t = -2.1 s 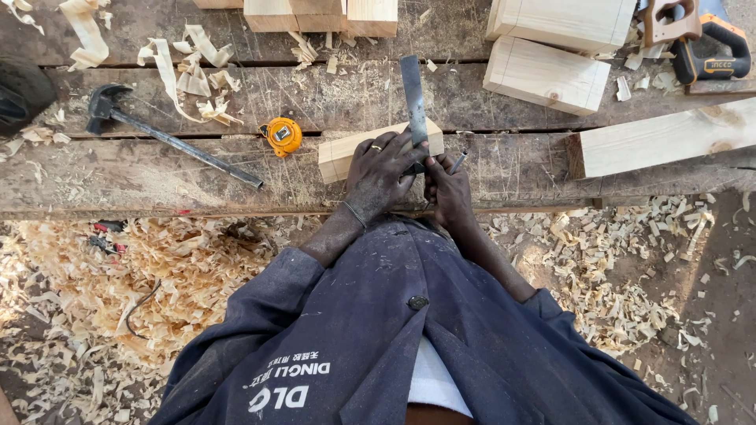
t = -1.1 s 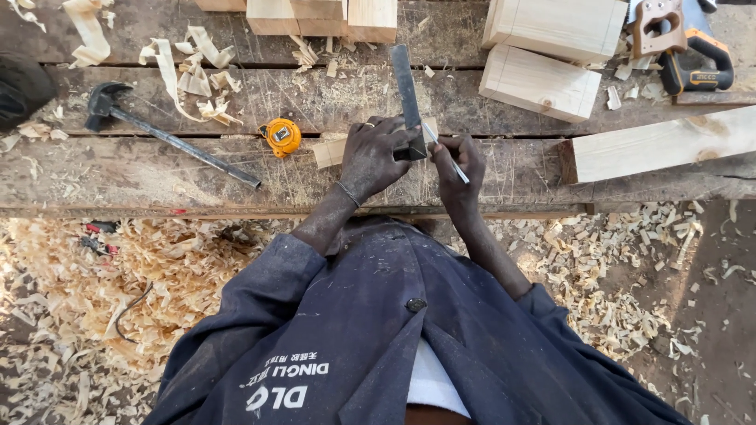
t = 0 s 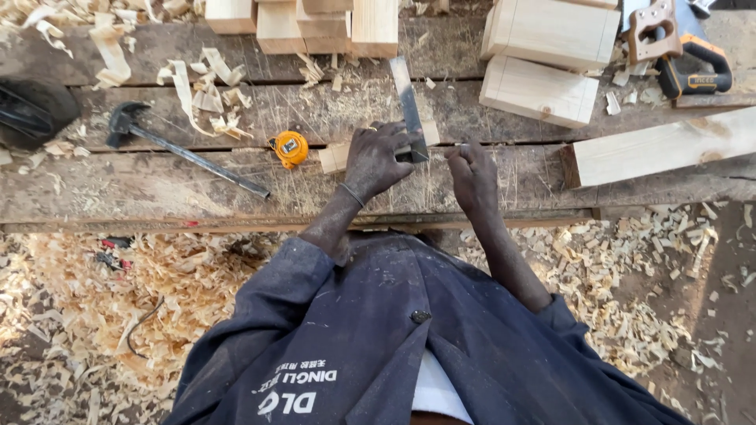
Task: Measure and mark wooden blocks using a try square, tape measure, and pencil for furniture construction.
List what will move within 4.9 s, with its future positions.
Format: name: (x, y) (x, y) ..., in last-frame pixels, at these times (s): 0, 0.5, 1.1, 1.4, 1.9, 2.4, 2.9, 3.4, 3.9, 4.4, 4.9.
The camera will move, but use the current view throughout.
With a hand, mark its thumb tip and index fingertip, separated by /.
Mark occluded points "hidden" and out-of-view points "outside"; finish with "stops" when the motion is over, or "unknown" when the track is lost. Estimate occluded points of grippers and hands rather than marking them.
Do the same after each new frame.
short pale wooden block: (378, 148) (380, 155) (384, 168) (380, 161) (368, 156) stops
steel try square with black handle: (410, 111) (411, 117) (434, 136) (434, 136) (400, 124) stops
thin silver pencil: (451, 145) (435, 189) (443, 203) (448, 202) (428, 190) (428, 189) (445, 193) (450, 184) (454, 172) (464, 170) (469, 153)
left hand: (411, 168)/(419, 141) (422, 176)/(420, 138) (397, 184)/(392, 134) (393, 159)/(390, 131) (403, 165)/(393, 114) (396, 173)/(397, 154) (402, 175)/(407, 149) stops
right hand: (451, 156)/(447, 159) (422, 158)/(419, 167) (437, 175)/(432, 181) (440, 172)/(434, 180) (414, 165)/(410, 175) (418, 160)/(412, 171) (438, 169)/(428, 168) (445, 168)/(434, 163) (443, 162)/(441, 167) (447, 159)/(444, 165) (455, 138)/(451, 139)

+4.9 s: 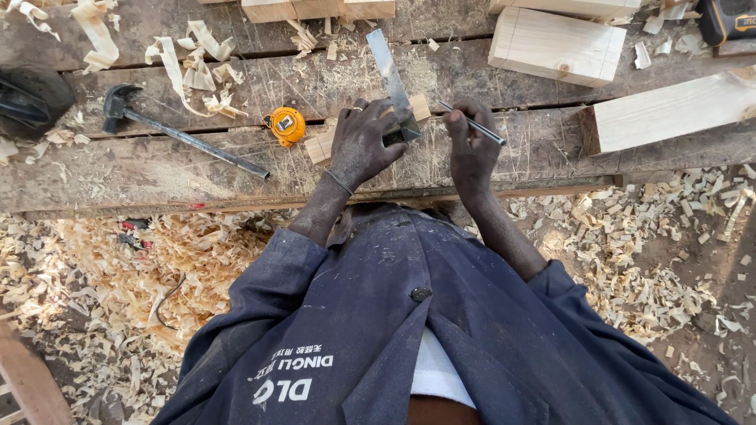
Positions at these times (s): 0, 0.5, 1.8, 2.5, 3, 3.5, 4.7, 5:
short pale wooden block: (367, 129) (366, 128) (367, 133) (371, 139) (377, 138) stops
steel try square with black handle: (395, 87) (391, 85) (402, 92) (427, 122) (406, 121) (405, 117) stops
thin silver pencil: (471, 123) (443, 144) hidden (457, 174) (439, 161) (440, 159) stops
left hand: (403, 150)/(408, 118) (401, 147)/(401, 120) (407, 145)/(403, 111) (400, 159)/(401, 117) (404, 176)/(411, 132) (405, 173)/(414, 128) (410, 167)/(421, 126) (411, 168)/(421, 126)
right hand: (456, 107)/(452, 107) (433, 133)/(431, 125) (413, 133)/(403, 136) (441, 163)/(433, 168) (422, 151)/(418, 161) (421, 150)/(422, 158) (426, 148)/(426, 154) (422, 144)/(422, 151)

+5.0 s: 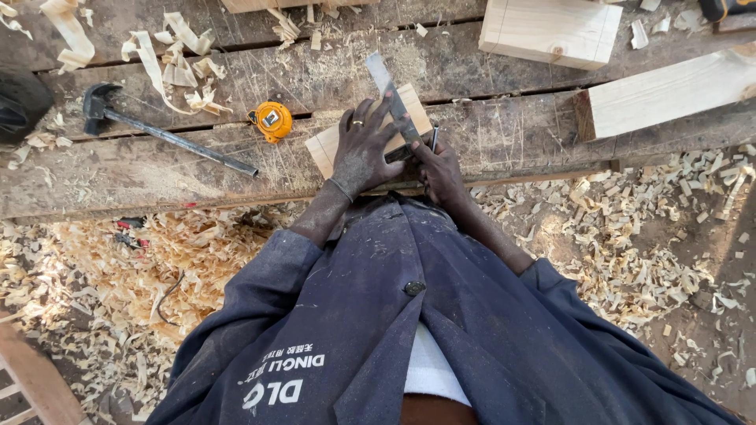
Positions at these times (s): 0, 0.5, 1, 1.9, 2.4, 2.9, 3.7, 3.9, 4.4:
steel try square with black handle: (397, 106) (395, 107) (396, 108) (407, 119) (408, 116) (399, 106) (391, 98) stops
thin silver pencil: (432, 150) (469, 138) (464, 123) (470, 126) (475, 128) (452, 119) (432, 107) stops
left hand: (400, 162)/(408, 118) (401, 165)/(405, 121) (396, 167)/(404, 126) (399, 170)/(415, 136) (401, 173)/(417, 136) (397, 164)/(409, 126) (394, 159)/(401, 114) stops
right hand: (410, 137)/(410, 144) (454, 120)/(443, 125) (488, 103)/(451, 117) (473, 112)/(460, 117) (480, 115)/(464, 118) (447, 107)/(443, 110) (419, 90)/(425, 91) (420, 94)/(427, 97) (419, 90)/(428, 97)

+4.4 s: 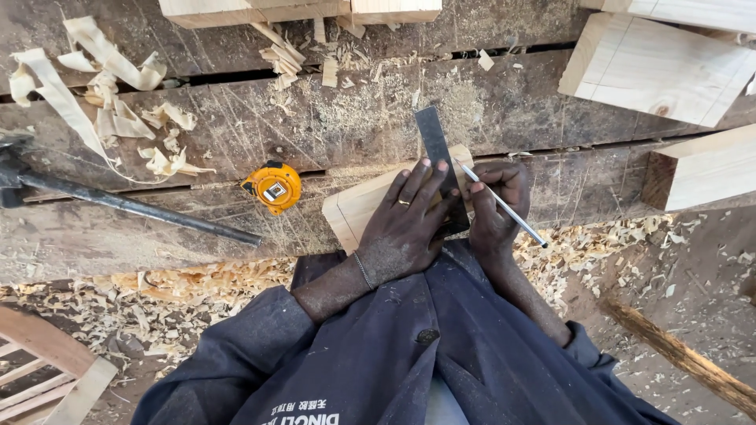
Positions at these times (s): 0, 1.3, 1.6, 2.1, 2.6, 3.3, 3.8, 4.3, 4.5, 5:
short pale wooden block: (399, 198) (401, 216) (403, 213) (404, 216) (400, 207) (403, 226) (402, 216) (402, 213) (416, 223) (439, 250)
steel try square with black handle: (442, 168) (447, 185) (445, 185) (445, 188) (442, 180) (447, 195) (447, 191) (519, 159) stops
thin silver pencil: (502, 203) (490, 217) (500, 256) (493, 154) (506, 219) (490, 199) (480, 215) (543, 195) (545, 193) (551, 189)
left hand: (441, 234)/(459, 191) (440, 242)/(460, 188) (458, 247)/(449, 198) (441, 243)/(449, 185) (436, 232)/(451, 192) (441, 250)/(450, 210) (440, 240)/(453, 199) (419, 242)/(420, 178) (441, 264)/(416, 181) (416, 256)/(443, 213)
right hand: (485, 176)/(492, 177) (471, 206)/(476, 214) (488, 252)/(485, 260) (473, 172)/(479, 186) (476, 224)/(476, 220) (471, 197)/(471, 191) (457, 217)/(445, 233) (528, 197)/(513, 188) (529, 193)/(514, 186) (530, 190)/(512, 195)

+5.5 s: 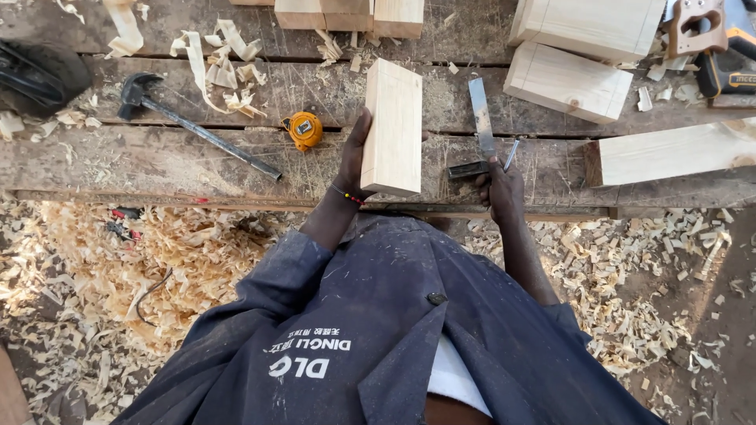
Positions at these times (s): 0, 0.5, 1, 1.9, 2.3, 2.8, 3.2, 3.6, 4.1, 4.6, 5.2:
short pale wooden block: (392, 128) (463, 119) (569, 77) (567, 68) stops
short pale wooden block: (398, 15) (398, 15) (398, 15) outside (411, 99) (401, 136) (397, 134) (397, 134) (400, 133) (386, 142) (386, 143)
steel try square with black handle: (484, 130) (484, 140) (487, 136) (485, 130) (485, 129) (496, 117) (480, 108) (482, 127) stops
thin silver pencil: (509, 159) (506, 160) (506, 161) (504, 158) (505, 159) (513, 162) (502, 151) (501, 151) (454, 85) (480, 142) (459, 143)
left hand: (368, 107)/(408, 109) (480, 135)/(454, 89) (538, 82)/(589, 64) (415, 3)/outside (358, 114)/(371, 94) (371, 129)/(379, 120) (361, 120)/(361, 101) (327, 132)/(303, 110) (346, 126)/(335, 123) (330, 145)/(332, 146) (317, 132)/(305, 107)
right hand: (497, 157)/(485, 165) (494, 158)/(484, 163) (491, 159)/(479, 169) (491, 155)/(480, 165) (494, 158)/(483, 160) (500, 157)/(485, 160) (487, 147)/(476, 155) (495, 154)/(495, 155) (439, 97)/(448, 109) (463, 148)/(449, 148) (431, 142)/(423, 139)

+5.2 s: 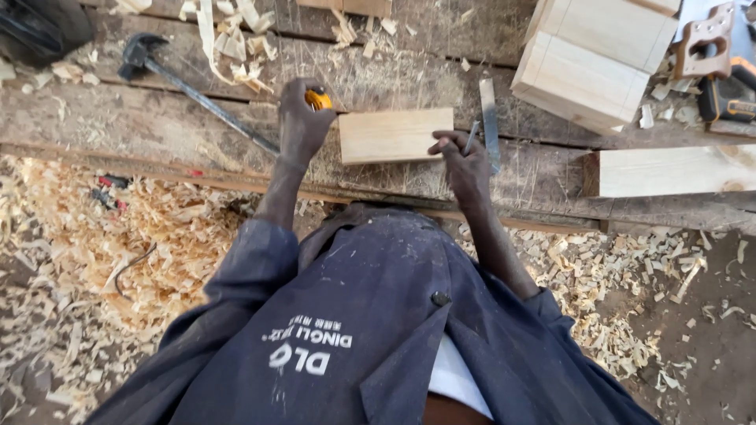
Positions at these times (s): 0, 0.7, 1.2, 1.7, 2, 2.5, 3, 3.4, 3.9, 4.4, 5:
thin silver pencil: (470, 139) (431, 135) (434, 141) (416, 147) (456, 130) (481, 115) (469, 120) (558, 104) (486, 129) stops
orange tape measure: (317, 100) (389, 170) (395, 167) (370, 167) (339, 166) (311, 134) (323, 141) (325, 136) stops
left hand: (326, 113)/(316, 86) (403, 148)/(397, 126) (421, 180)/(412, 144) (386, 185)/(385, 160) (357, 167)/(350, 161) (326, 139)/(325, 134) (339, 138)/(337, 135) (330, 135)/(333, 141) (338, 138)/(335, 135) stops
right hand: (442, 135)/(434, 131) (403, 152)/(404, 153) (403, 167)/(408, 156) (404, 176)/(398, 171) (436, 148)/(431, 142) (464, 126)/(460, 118) (455, 122)/(456, 120) (576, 89)/(530, 96) (454, 130)/(454, 126) stops

